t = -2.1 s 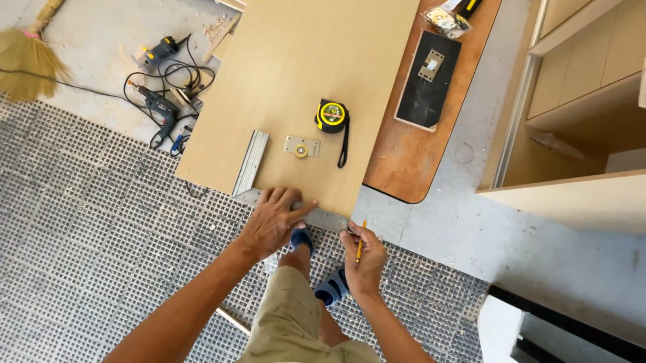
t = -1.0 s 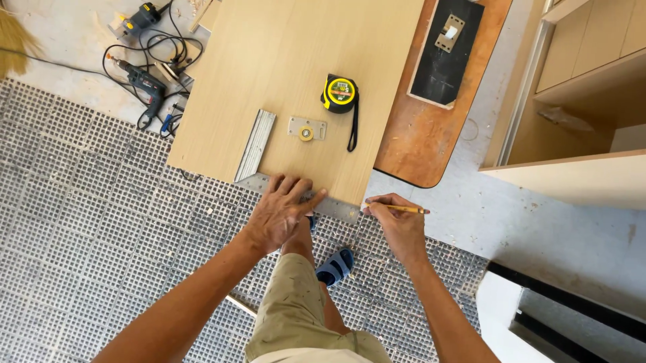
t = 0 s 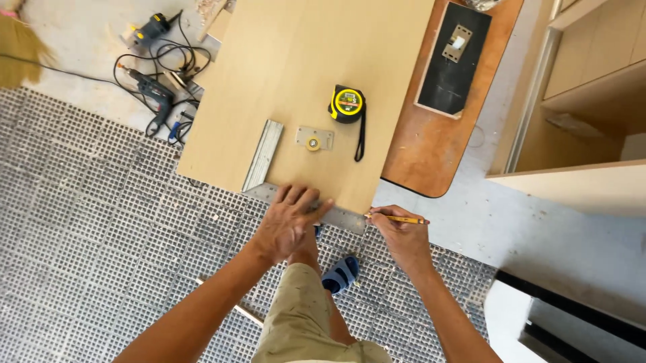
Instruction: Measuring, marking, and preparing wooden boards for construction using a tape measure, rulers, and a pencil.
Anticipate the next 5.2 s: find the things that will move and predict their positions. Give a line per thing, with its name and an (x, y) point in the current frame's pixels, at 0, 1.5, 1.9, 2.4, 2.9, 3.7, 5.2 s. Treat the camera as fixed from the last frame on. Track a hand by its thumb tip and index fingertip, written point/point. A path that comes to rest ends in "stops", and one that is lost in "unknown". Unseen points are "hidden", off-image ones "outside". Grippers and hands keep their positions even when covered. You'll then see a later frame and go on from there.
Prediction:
metal try square: (268, 193) (311, 223) (383, 257) (360, 223) (353, 189) (353, 192) (346, 187)
yellow pencil: (400, 219) (332, 294) (391, 292) (372, 251) (374, 246) (377, 237) (400, 245)
left hand: (308, 227)/(332, 200) (324, 229)/(317, 224) (347, 204)/(333, 179) (345, 227)/(338, 199) (308, 232)/(333, 206) (318, 235)/(339, 208) (310, 228)/(331, 202)
right hand: (375, 216)/(371, 214) (308, 286)/(305, 277) (370, 271)/(362, 270) (351, 238)/(347, 234) (348, 214)/(345, 219) (367, 223)/(369, 208) (383, 229)/(378, 216)

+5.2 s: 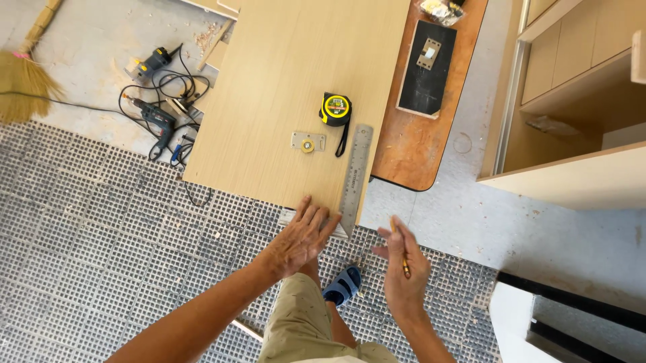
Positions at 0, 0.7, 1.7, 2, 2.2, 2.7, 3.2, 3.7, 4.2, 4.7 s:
metal try square: (350, 200) (319, 190) (274, 205) (271, 207) (274, 204) (262, 201) (291, 208) (291, 207) (291, 204) (269, 191)
yellow pencil: (403, 254) (356, 207) (296, 200) (299, 205) (300, 198) (277, 211) (229, 199) (226, 199) (235, 199) (282, 193)
left hand: (314, 240)/(335, 214) (253, 160)/(244, 144) (223, 187)/(205, 190) (225, 188)/(204, 189) (226, 188)/(208, 192) (227, 191)/(209, 191) (229, 197)/(208, 190) (229, 195)/(211, 190) (229, 194)/(211, 189) (218, 192)/(209, 188)
right hand: (386, 238)/(381, 227) (334, 199)/(331, 191) (285, 220)/(284, 196) (283, 223)/(287, 199) (284, 219)/(287, 196) (255, 210)/(254, 189) (216, 200)/(215, 192) (213, 201)/(211, 193) (223, 200)/(221, 193) (269, 201)/(274, 182)

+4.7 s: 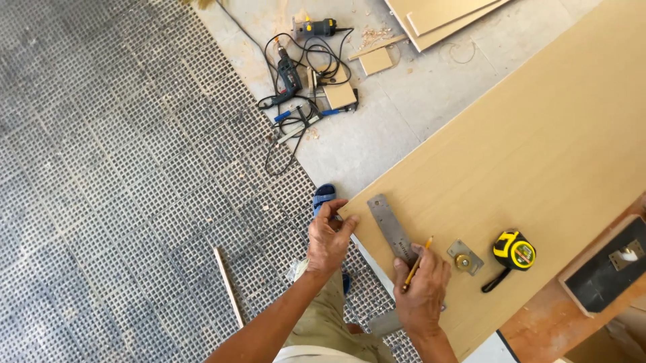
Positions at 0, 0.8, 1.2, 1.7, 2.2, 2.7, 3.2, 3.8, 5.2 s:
metal try square: (404, 251) (428, 249) (397, 235) (344, 227) (347, 221) (346, 222) (342, 226) (338, 229) (478, 228)
yellow pencil: (417, 264) (432, 272) (429, 224) (415, 254) (395, 245) (380, 224) (352, 209) (345, 212) (466, 310)
left hand: (360, 218)/(349, 204) (352, 268)/(365, 221) (357, 267)/(378, 240) (340, 244)/(335, 249) (335, 237)/(333, 243) (333, 236)/(330, 240) (332, 236)/(330, 242) (333, 236)/(334, 247) (450, 272)/(452, 233)
right hand: (398, 260)/(415, 247) (425, 251)/(449, 234) (412, 216)/(426, 200) (397, 241)/(413, 226) (384, 233)/(381, 221) (361, 220)/(359, 210) (335, 212)/(335, 213) (328, 217)/(330, 218) (461, 285)/(489, 264)

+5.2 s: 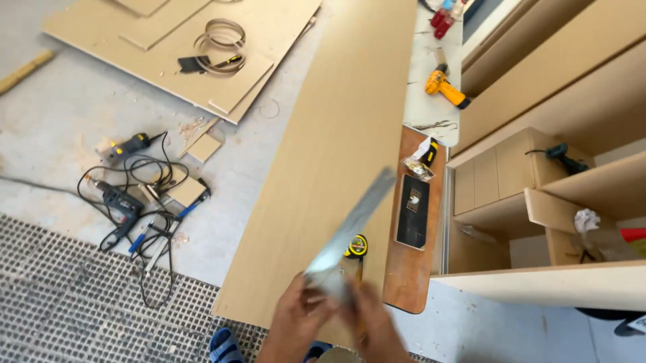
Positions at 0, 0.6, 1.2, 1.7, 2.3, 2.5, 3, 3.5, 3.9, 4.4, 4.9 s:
metal try square: (338, 249) (380, 196) stops
yellow pencil: (359, 325) hidden hidden (418, 219) (384, 349) (385, 348) (387, 348) (385, 349) (393, 342) (401, 342) (405, 343)
metal plate with yellow roller: (339, 290) (339, 290) (342, 262) (336, 358) (350, 346) (352, 346) (354, 348) (351, 346) (352, 344) (358, 346) (361, 348)
metal plate with white roller: (414, 200) (427, 202) (431, 230) (415, 213) (443, 233) stops
left hand: (330, 304)/(316, 271) (288, 349)/(266, 333) (342, 273)/(345, 253) outside/(330, 358) outside/(350, 342) (342, 358)/(346, 344) (343, 357)/(349, 348) (342, 356)/(347, 348) (344, 354)/(347, 346) (344, 360)/(355, 345) (346, 360)/(354, 346)
right hand: (348, 305)/(352, 277) (415, 200)/(427, 202) (422, 224)/(422, 219) (416, 221)/(414, 214) outside/(369, 329) outside/(367, 336) outside/(370, 341) outside/(364, 339) (377, 344)/(372, 333) (377, 348)/(376, 337) (390, 337)/(381, 330)

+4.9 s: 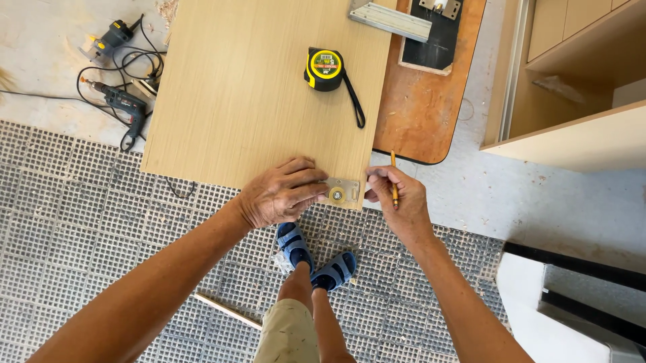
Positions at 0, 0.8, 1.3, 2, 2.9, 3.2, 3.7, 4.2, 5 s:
yellow pencil: (394, 180) (371, 231) (361, 248) (363, 236) (363, 236) (364, 236) (375, 240) (365, 195) (333, 170)
metal plate with yellow roller: (340, 192) (343, 191) (341, 193) (344, 195) (342, 195) (343, 197) (342, 196) (321, 182) (316, 185)
left hand: (320, 203)/(327, 188) (320, 202)/(328, 187) (322, 202)/(327, 189) (318, 205)/(329, 190) (320, 207)/(329, 190) (320, 207)/(328, 192) (319, 208)/(328, 192) (291, 205)/(287, 197) (309, 203)/(304, 193)
right hand: (373, 175)/(366, 172) (350, 221)/(351, 215) (346, 234)/(347, 225) (344, 221)/(350, 220) (344, 221)/(350, 226) (344, 222)/(350, 225) (358, 226)/(358, 214) (347, 204)/(350, 173) (334, 175)/(311, 174)

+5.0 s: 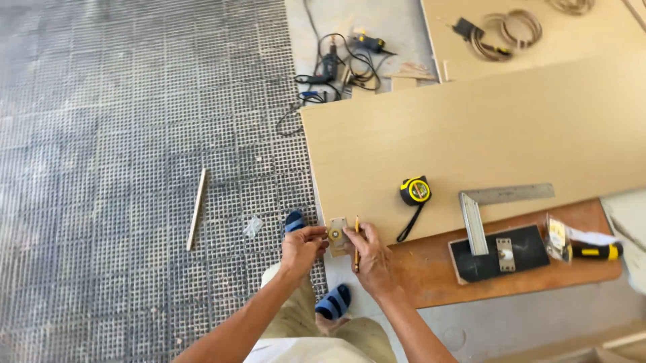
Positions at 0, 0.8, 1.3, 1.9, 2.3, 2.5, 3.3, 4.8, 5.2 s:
yellow pencil: (357, 244) (353, 232) (356, 234) (371, 247) (367, 233) (367, 233) (364, 232) (369, 227) (365, 232)
metal plate with yellow roller: (338, 236) (336, 222) (337, 223) (344, 253) stops
left hand: (320, 237)/(327, 229) (333, 219)/(326, 219) (333, 221)/(327, 220) (340, 253)/(334, 248) (341, 253)/(334, 244) stops
right hand: (353, 247)/(347, 228) (354, 241)/(341, 217) (353, 240)/(342, 221) (355, 243)/(354, 231) (351, 236)/(348, 234) (350, 235)/(346, 234) (350, 234)/(345, 231) (354, 228)/(351, 226) (350, 234)/(347, 233)

